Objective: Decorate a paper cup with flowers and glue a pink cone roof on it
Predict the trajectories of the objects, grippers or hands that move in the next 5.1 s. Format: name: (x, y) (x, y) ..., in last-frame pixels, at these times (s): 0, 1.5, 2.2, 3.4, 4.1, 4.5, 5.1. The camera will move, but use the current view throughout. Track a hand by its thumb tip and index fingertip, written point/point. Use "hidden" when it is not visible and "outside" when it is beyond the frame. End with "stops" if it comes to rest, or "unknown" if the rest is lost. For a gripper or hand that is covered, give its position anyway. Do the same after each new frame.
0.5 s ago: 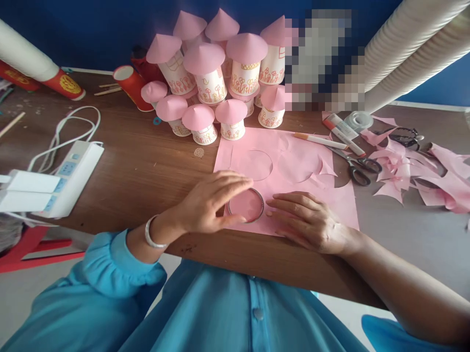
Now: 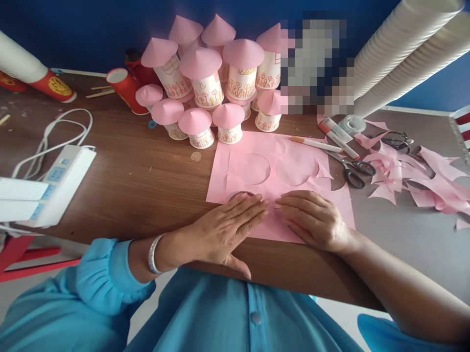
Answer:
white pen: (321, 146) (321, 146) (268, 182) (304, 153) (298, 153) (294, 157) (218, 175)
orange pen cap: (297, 140) (297, 139) (230, 186) (224, 171) stops
left hand: (253, 282)/(268, 212) (254, 258)/(265, 209) (229, 194)/(234, 187) (222, 175)/(225, 161) (255, 277)/(264, 214) (253, 280)/(266, 212) (254, 274)/(264, 213)
right hand: (287, 217)/(276, 209) (328, 149)/(322, 145) (269, 184)/(270, 177) (316, 145)/(320, 154) (309, 147)/(310, 149) (305, 147)/(305, 154) (210, 163)/(226, 171)

